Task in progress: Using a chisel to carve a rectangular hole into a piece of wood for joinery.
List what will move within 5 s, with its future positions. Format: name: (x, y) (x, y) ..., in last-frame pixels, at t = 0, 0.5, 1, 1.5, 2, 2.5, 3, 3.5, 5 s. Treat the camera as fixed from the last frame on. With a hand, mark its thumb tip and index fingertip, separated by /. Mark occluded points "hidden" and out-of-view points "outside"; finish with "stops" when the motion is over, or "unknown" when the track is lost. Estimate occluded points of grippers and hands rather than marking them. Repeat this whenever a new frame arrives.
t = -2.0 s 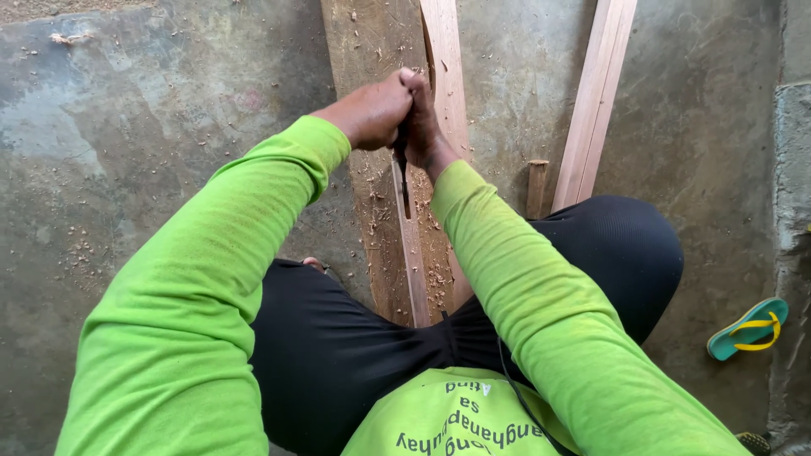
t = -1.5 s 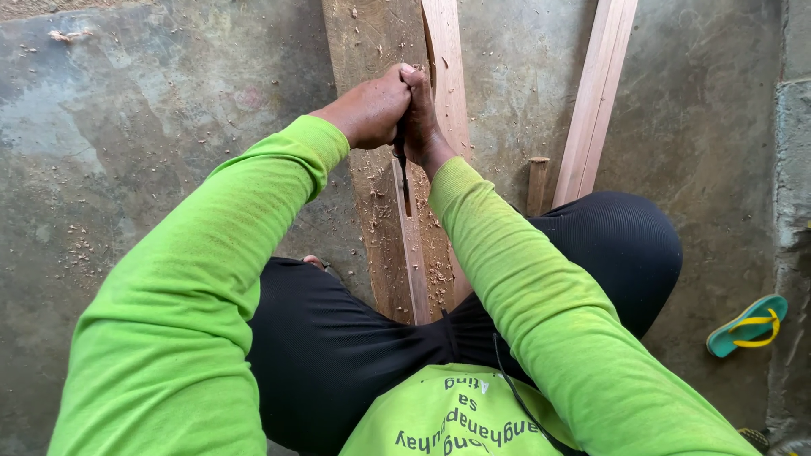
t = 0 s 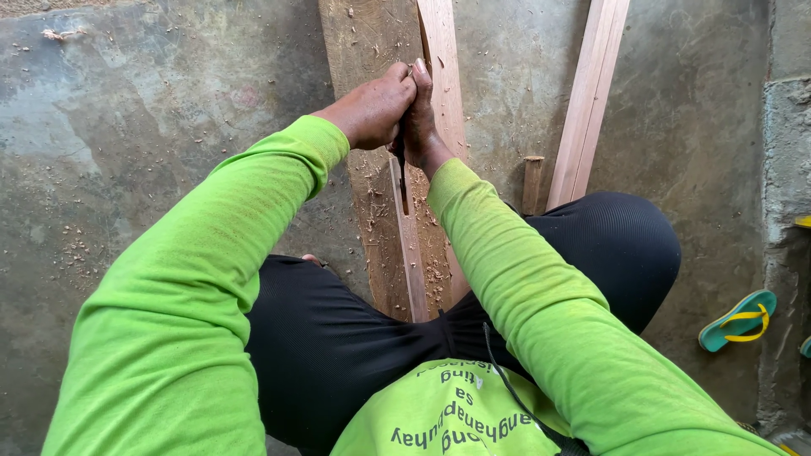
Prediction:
chisel with amber-red handle: (399, 143) (397, 146) (398, 160) (400, 150) (399, 147) (399, 150) (402, 155) (397, 150) (399, 138)
left hand: (394, 119)/(408, 93) (393, 123)/(402, 100) (398, 136)/(404, 111) (395, 133)/(407, 104) (396, 128)/(406, 105) (397, 132)/(409, 106) (390, 131)/(399, 103) (386, 127)/(399, 102) (394, 115)/(402, 85)
right hand: (422, 63)/(379, 89) (420, 68)/(379, 90) (422, 88)/(385, 107) (426, 79)/(387, 108) (428, 83)/(393, 84) (432, 85)/(390, 101) (424, 73)/(393, 74) (421, 78)/(374, 88) (426, 54)/(376, 88)

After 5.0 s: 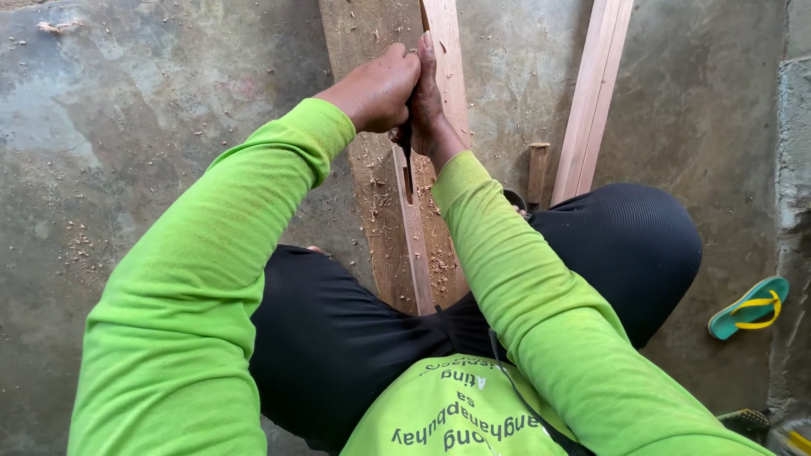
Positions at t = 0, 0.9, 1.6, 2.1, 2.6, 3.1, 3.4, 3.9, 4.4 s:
chisel with amber-red handle: (404, 129) (393, 111) (363, 135) (380, 135) (394, 134) (388, 131) (388, 141) (371, 133) (336, 155)
left hand: (399, 106)/(406, 75) (385, 96)/(384, 88) (362, 125)/(341, 102) (352, 156)/(344, 144) (389, 152)/(386, 148) (369, 150)/(374, 136) (376, 159)/(380, 151) (391, 141)/(391, 132) (405, 167)/(357, 173)
right hand: (430, 42)/(380, 78) (416, 20)/(381, 40) (500, 104)/(528, 87) (491, 114)/(503, 83) (489, 134)/(501, 107) (477, 135)/(490, 111) (505, 143)/(440, 104) (485, 153)/(467, 110) (506, 138)/(440, 123)

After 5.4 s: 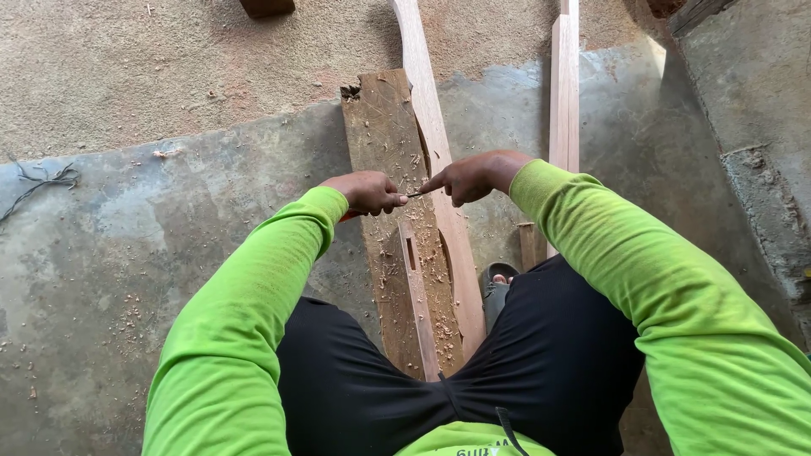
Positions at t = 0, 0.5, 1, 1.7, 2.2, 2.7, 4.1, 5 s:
chisel with amber-red handle: (367, 206) (371, 203) (364, 203) (380, 186) (379, 185) (331, 191) (314, 186) (314, 183)
left hand: (408, 201)/(388, 213) (408, 199)/(382, 214) (410, 177)/(394, 203) (420, 154)/(408, 181) (419, 159)/(404, 185) (381, 185)/(365, 193) (346, 181)/(349, 181) (343, 177)/(345, 180)
right hand: (465, 200)/(416, 192) (458, 201)/(419, 183) (436, 173)/(434, 168) (431, 145)/(437, 148) (431, 151)/(443, 149) (460, 177)/(470, 170) (443, 227)/(430, 224) (426, 257)/(419, 249)

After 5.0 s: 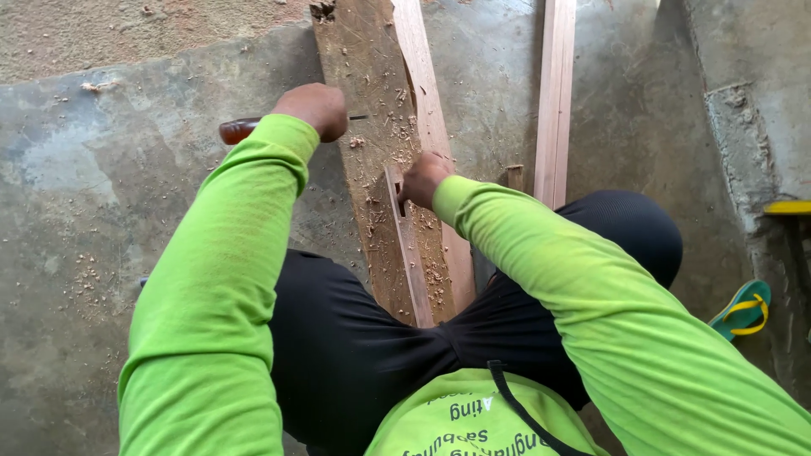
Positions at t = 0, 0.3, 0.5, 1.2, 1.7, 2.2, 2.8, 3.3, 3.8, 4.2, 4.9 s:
chisel with amber-red handle: (289, 124) (281, 125) (280, 128) (283, 133) (293, 123) (293, 121) (301, 120) (338, 125) (283, 138) (315, 127) (380, 141)
left hand: (324, 115)/(326, 118) (332, 117)/(318, 115) (336, 121)/(317, 117) (337, 122)/(320, 122) (348, 115)/(329, 113) (347, 107)/(329, 110) (346, 98)/(334, 104) (389, 112)/(373, 116) (335, 108)/(318, 115) (367, 109)/(348, 111) (392, 135)/(385, 139)
right hand: (418, 203)/(410, 194) (409, 209)/(415, 187) (414, 196)/(417, 181) (416, 208)/(413, 203) (409, 213)/(428, 181) (414, 116)/(434, 119) (418, 244)/(394, 218) (426, 303)/(391, 286) (424, 106)/(435, 77) (428, 208)/(451, 178) (522, 86)/(531, 82)

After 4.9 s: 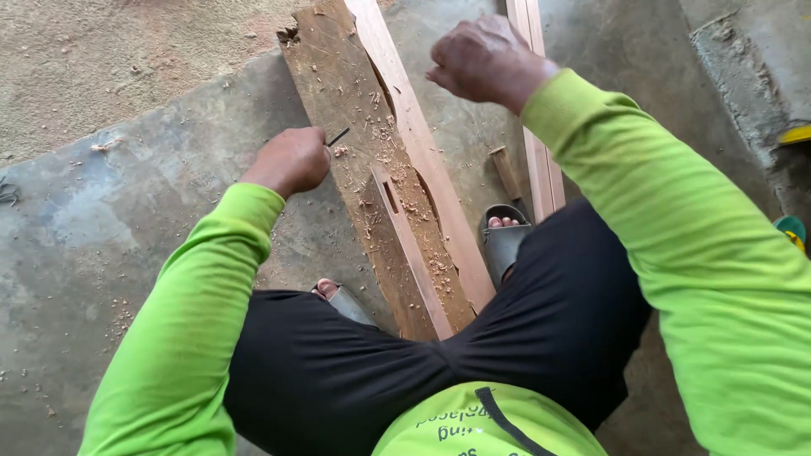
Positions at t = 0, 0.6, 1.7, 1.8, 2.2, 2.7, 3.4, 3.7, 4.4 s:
chisel with amber-red handle: (310, 157) (363, 205) (351, 182) (342, 169) (371, 205) (373, 186) (362, 147) (395, 204) (369, 156)
left hand: (319, 149)/(319, 153) (362, 203)/(363, 206) (381, 199)/(377, 195) (380, 179)/(375, 179) (383, 210)/(379, 204) (380, 185)/(376, 178) (389, 169)/(385, 166) (382, 195)/(382, 197) (387, 182)/(382, 178)
right hand: (436, 78)/(447, 71) (454, 225)/(441, 202) (425, 304)/(420, 282) (424, 303)/(423, 282) (432, 302)/(429, 276) (433, 301)/(430, 275) (433, 301)/(429, 274) (432, 299)/(429, 275) (436, 308)/(432, 283)

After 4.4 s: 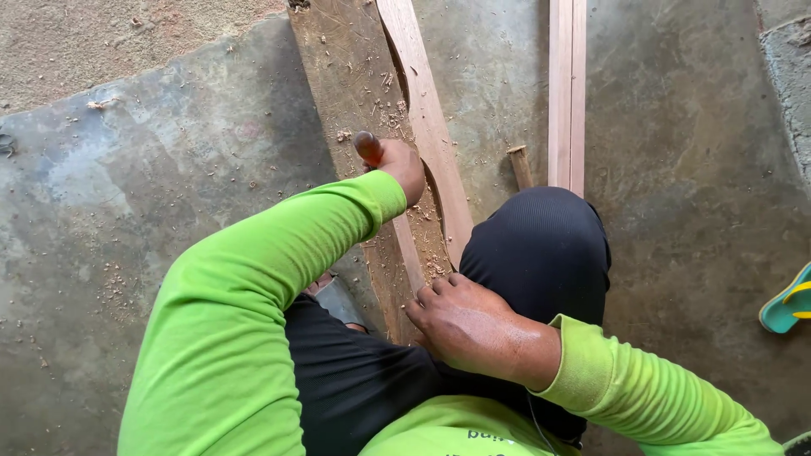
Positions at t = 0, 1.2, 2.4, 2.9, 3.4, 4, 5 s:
chisel with amber-red handle: (374, 155) (376, 150) (369, 158) (344, 145) (339, 155) (376, 191) (365, 181)
left hand: (391, 184)/(386, 179) (389, 186)/(382, 180) (391, 182)/(390, 177) (387, 170)/(380, 169) (383, 167)/(378, 166) (381, 184)/(378, 165) (381, 183)/(372, 179)
right hand: (426, 344)/(426, 315) (428, 341)/(424, 313) (429, 344)/(425, 314) (426, 346)/(423, 319) (420, 344)/(424, 318) (421, 342)/(421, 315) (422, 360)/(415, 316)

